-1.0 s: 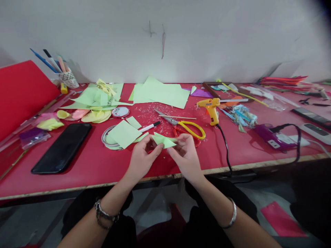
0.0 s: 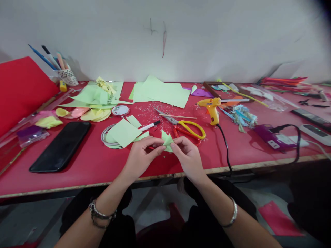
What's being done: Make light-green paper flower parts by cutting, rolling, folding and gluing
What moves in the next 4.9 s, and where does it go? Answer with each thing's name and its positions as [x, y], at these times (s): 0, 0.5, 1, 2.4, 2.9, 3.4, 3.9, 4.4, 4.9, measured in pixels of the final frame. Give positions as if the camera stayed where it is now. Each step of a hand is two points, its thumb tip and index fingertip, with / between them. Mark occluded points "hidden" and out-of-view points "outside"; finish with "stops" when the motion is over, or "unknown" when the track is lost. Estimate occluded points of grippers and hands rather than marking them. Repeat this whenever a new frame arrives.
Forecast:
folded light-green paper piece: [168, 141] [170, 144] [170, 144] [169, 149] [166, 150] [166, 147] [163, 146] [163, 148] [166, 145]
left hand: [166, 146]/[165, 144] [165, 146]/[163, 143] [161, 144]/[161, 145] [166, 148]/[161, 159] [165, 146]/[161, 161] [163, 143]/[160, 158] [163, 143]/[164, 143] [165, 146]/[164, 142] [171, 153]/[172, 145]
right hand: [171, 143]/[173, 146] [170, 145]/[173, 146] [170, 146]/[175, 148] [169, 145]/[172, 145] [168, 147]/[170, 146] [169, 147]/[172, 143] [160, 162]/[168, 140] [168, 151]/[165, 149] [171, 148]/[170, 146]

